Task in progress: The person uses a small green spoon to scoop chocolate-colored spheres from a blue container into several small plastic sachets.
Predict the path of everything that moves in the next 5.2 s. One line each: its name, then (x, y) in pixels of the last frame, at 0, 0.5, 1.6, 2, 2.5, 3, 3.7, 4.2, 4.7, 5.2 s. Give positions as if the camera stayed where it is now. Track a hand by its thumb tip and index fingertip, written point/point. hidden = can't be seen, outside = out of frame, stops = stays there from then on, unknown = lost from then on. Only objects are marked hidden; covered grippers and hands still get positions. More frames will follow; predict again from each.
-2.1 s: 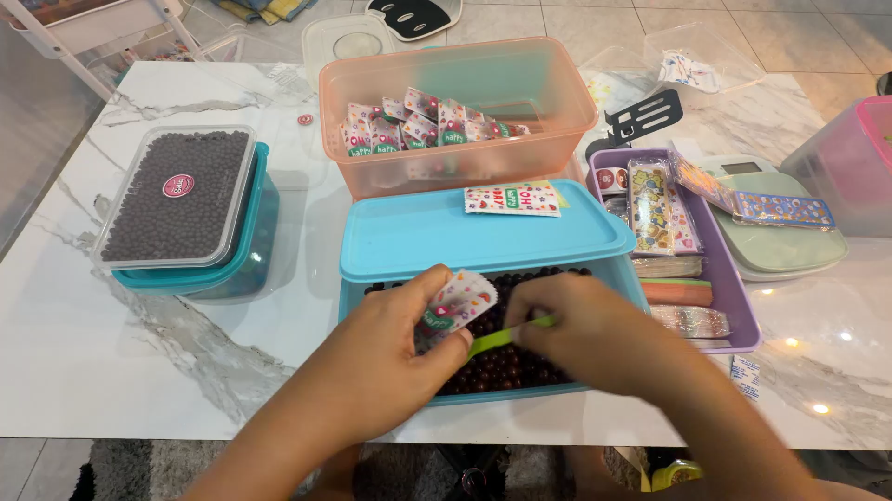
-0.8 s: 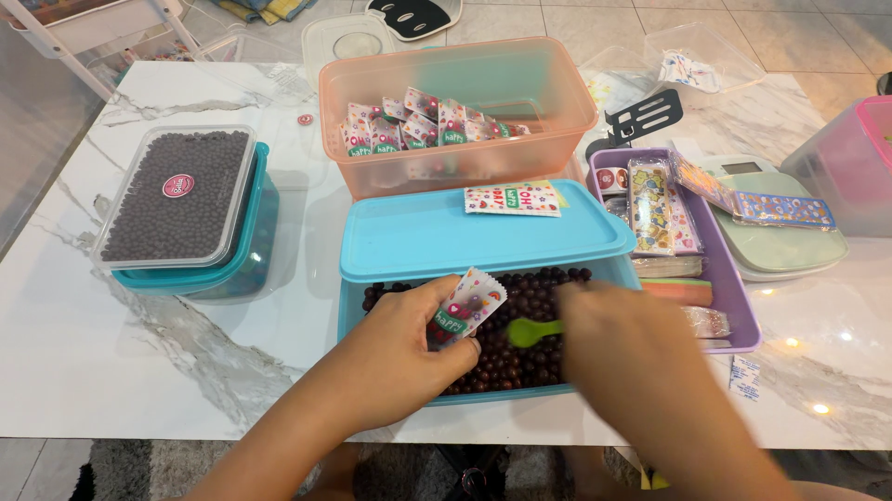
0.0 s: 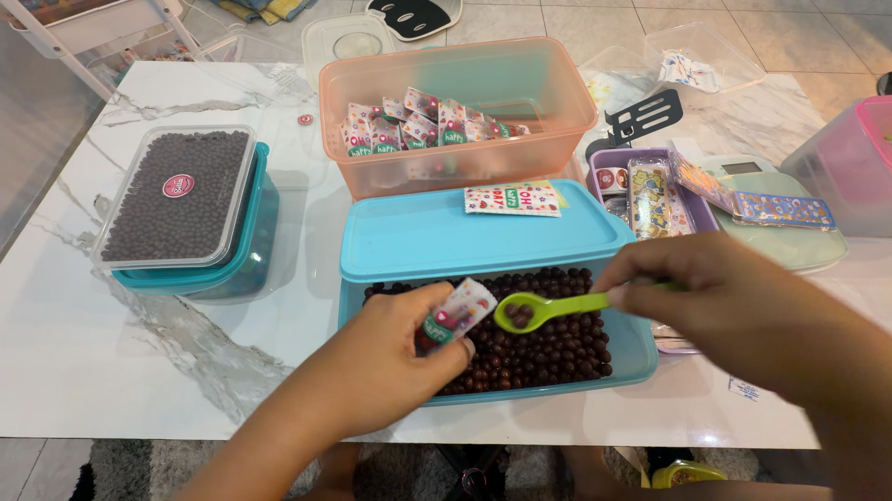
small green spoon: (574, 303) (580, 267) (522, 327) (600, 278) (581, 259) (562, 242) (517, 266) (511, 265) (520, 260) (509, 248)
patterned plastic sachet: (453, 316) (486, 316) (433, 300) (472, 319) (483, 313) (485, 316) (475, 312) (486, 324) (468, 308) (488, 329)
left hand: (463, 352)/(464, 329) (508, 361)/(499, 349) (458, 335)/(447, 309) (490, 358)/(477, 335) (518, 360)/(501, 339) (477, 293)/(509, 284) (500, 318)/(492, 332) (506, 338)/(507, 339) (503, 317)/(490, 327) (503, 349)/(512, 322)
right hand: (615, 300)/(609, 303) (628, 270)/(621, 250) (545, 322)/(548, 330) (650, 275)/(646, 279) (626, 260)/(623, 243) (589, 293)/(578, 295) (514, 320)/(522, 315) (510, 318)/(534, 326) (522, 324)/(525, 312) (526, 302)/(528, 302)

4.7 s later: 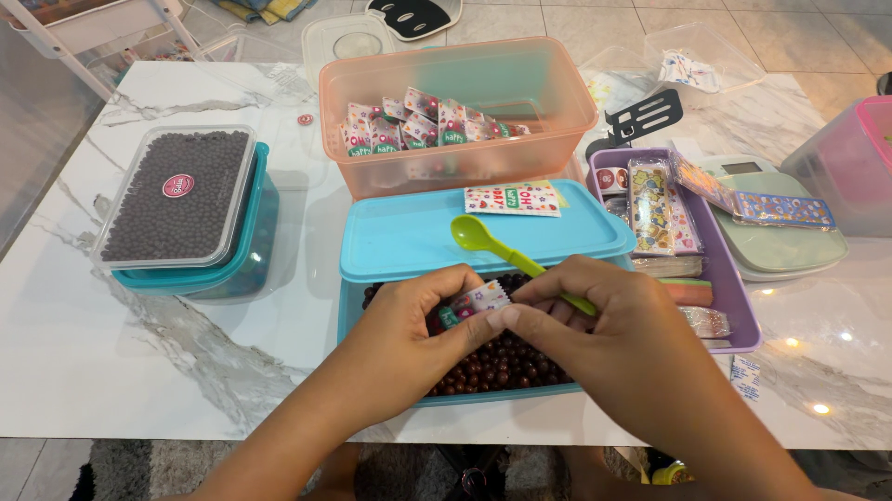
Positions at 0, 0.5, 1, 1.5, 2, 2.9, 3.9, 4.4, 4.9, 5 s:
small green spoon: (519, 260) (507, 248) (537, 220) (591, 234) (495, 336) (616, 256) (478, 185) (481, 172) (522, 133) (515, 136)
patterned plastic sachet: (467, 308) (486, 329) (513, 315) (447, 297) (432, 297) (484, 320) (458, 264) (479, 261) (520, 217) (518, 224)
left hand: (501, 317)/(489, 327) (502, 349)/(511, 321) (491, 319)/(505, 317) (477, 318)/(463, 317) (461, 326)/(450, 307) (510, 361)/(506, 341) (458, 255)/(470, 244) (500, 261)/(498, 240) (550, 247)/(548, 232) (548, 239)/(552, 218)
right hand: (520, 324)/(523, 312) (525, 302)/(526, 302) (561, 289)/(559, 286) (661, 263)/(630, 236) (523, 321)/(512, 322) (675, 253)/(655, 238) (491, 235)/(486, 231) (505, 215)/(502, 218) (550, 177)/(545, 175) (548, 179)/(544, 177)

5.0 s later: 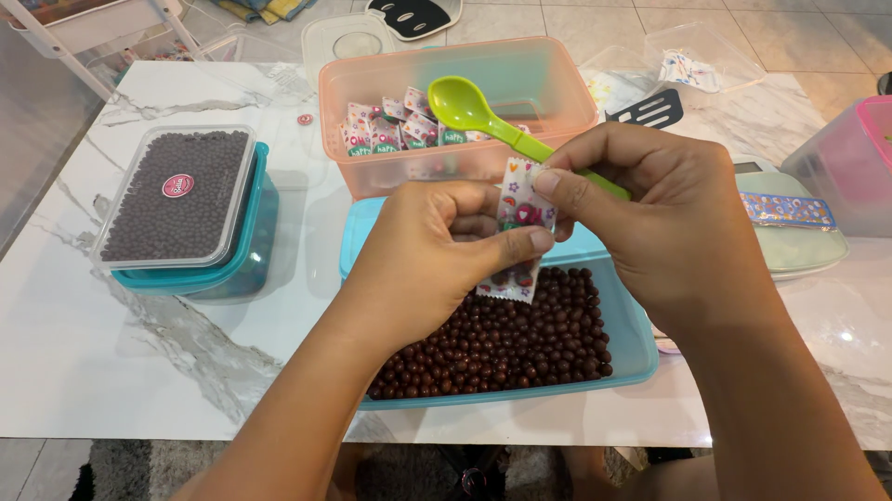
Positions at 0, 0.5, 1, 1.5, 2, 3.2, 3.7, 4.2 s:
small green spoon: (516, 138) (603, 95) (618, 95) (584, 126) (582, 134) (506, 146) (516, 142) (600, 219)
patterned plastic sachet: (519, 227) (376, 84) (379, 104) (383, 126) stops
patterned plastic sachet: (513, 199) (513, 199) (513, 199) (531, 194) (518, 191) (477, 211) (465, 187) (428, 214)
patterned plastic sachet: hidden hidden hidden hidden hidden hidden (511, 212) (503, 196)
left hand: (548, 242)/(552, 220) (381, 59)/(374, 58) (433, 102)/(440, 91) (484, 190)/(493, 192) (479, 188)/(487, 185) (481, 203)/(475, 190) (463, 181)/(449, 188) (412, 207)/(414, 206)
right hand: (549, 181)/(544, 179) (643, 132)/(615, 141) (657, 141)/(630, 131) (634, 165)/(608, 158) (624, 173)/(602, 164) (523, 183)/(524, 200) (540, 182)/(538, 196) (615, 239)/(598, 218)

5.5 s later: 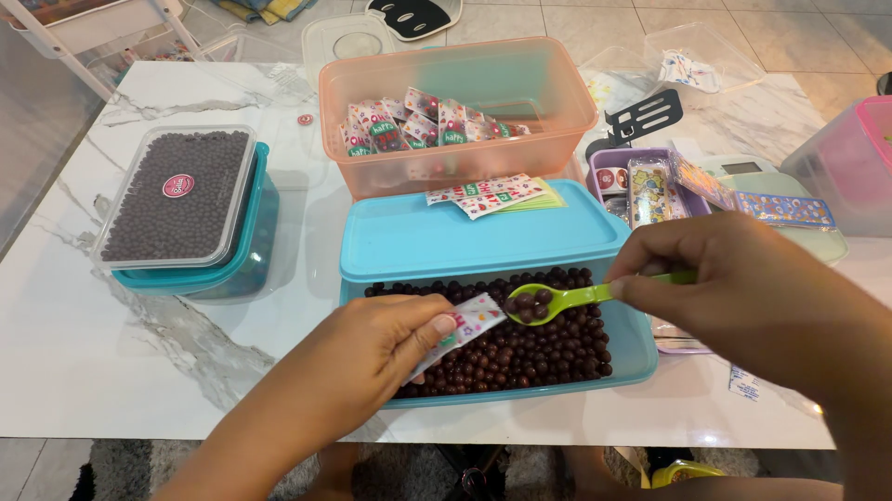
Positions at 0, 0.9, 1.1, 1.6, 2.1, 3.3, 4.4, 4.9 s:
small green spoon: (588, 294) (548, 309) (531, 301) (582, 298) (500, 342) (560, 292) (543, 319) (585, 276)
patterned plastic sachet: (457, 328) (458, 336) (458, 328) (458, 319) (442, 308) (485, 332) (437, 311) (477, 319)
left hand: (450, 327)/(441, 341) (493, 370)/(474, 325) (472, 358)/(452, 326) (481, 349)/(465, 317) (469, 333)/(435, 314) (494, 370)/(479, 339) (465, 340)/(448, 314) (504, 359)/(476, 325)
right hand: (613, 295)/(623, 297) (566, 303)/(581, 305) (554, 298)/(569, 296) (629, 304)/(642, 307) (525, 341)/(527, 336) (585, 282)/(614, 292) (565, 318)/(575, 321) (610, 270)/(618, 259)

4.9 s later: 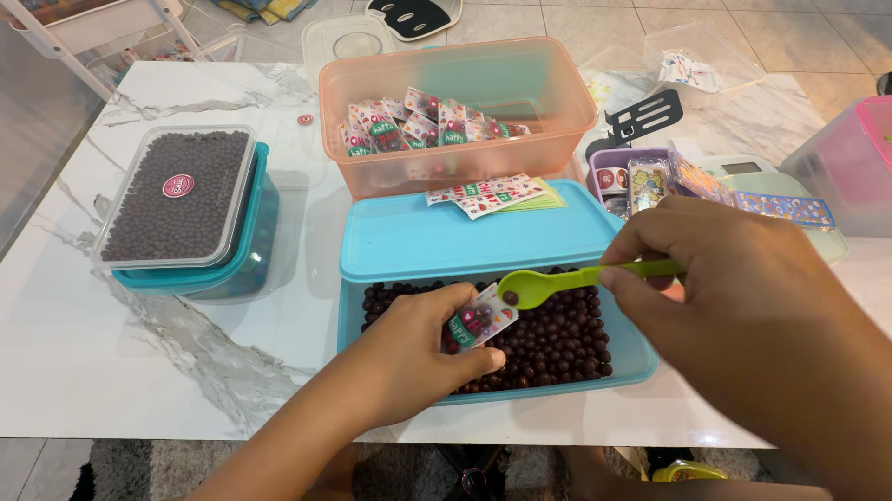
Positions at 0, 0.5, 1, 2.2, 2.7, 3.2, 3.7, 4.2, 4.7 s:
small green spoon: (583, 277) (563, 220) (480, 233) (490, 346) (566, 272) (568, 225) (512, 257) (626, 179) (726, 154)
patterned plastic sachet: (475, 320) (482, 302) (473, 321) (416, 294) (448, 314) (478, 298) (496, 319) (429, 162) (477, 63)
left hand: (502, 360)/(475, 327) (523, 357)/(503, 312) (478, 293)/(492, 293) (449, 315)/(424, 313) (479, 348)/(456, 294) (521, 339)/(501, 316) (508, 301)/(523, 292) (441, 159)/(439, 177) (458, 46)/(441, 49)
right hand: (608, 271)/(616, 260) (583, 248)/(589, 244) (484, 267)/(493, 283) (509, 336)/(512, 336) (600, 277)/(603, 274) (599, 240)/(612, 225) (523, 278)/(520, 282) (609, 209)/(596, 216) (694, 184)/(686, 197)

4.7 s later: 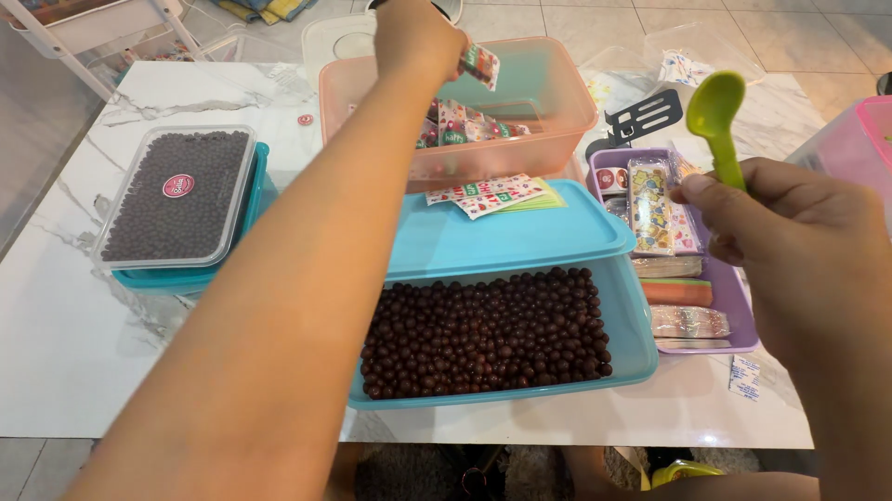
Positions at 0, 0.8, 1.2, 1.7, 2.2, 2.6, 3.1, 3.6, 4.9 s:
small green spoon: (725, 156) (718, 166) (744, 174) (561, 314) (489, 338) (542, 319) (592, 295) (595, 309) (538, 277)
patterned plastic sachet: (477, 65) (452, 98) stops
patterned plastic sachet: (463, 191) (463, 191) (454, 193) (443, 196) (431, 200) (421, 278) (452, 362) (456, 357) (461, 320)
left hand: (459, 47)/(441, 49) (464, 77)/(455, 65) (492, 158)/(510, 147) (464, 169)/(471, 160) (447, 207)/(443, 195) (426, 286)/(409, 277) (446, 341)/(440, 358) (461, 335)/(450, 355) (507, 350)/(474, 328)
right hand: (693, 186)/(685, 199) (689, 194)/(677, 196) (707, 205)/(695, 206) (594, 316)/(593, 318) (505, 337)/(511, 330) (562, 325)/(566, 327) (630, 296)/(630, 297) (626, 306)/(629, 306) (585, 290)/(594, 286)

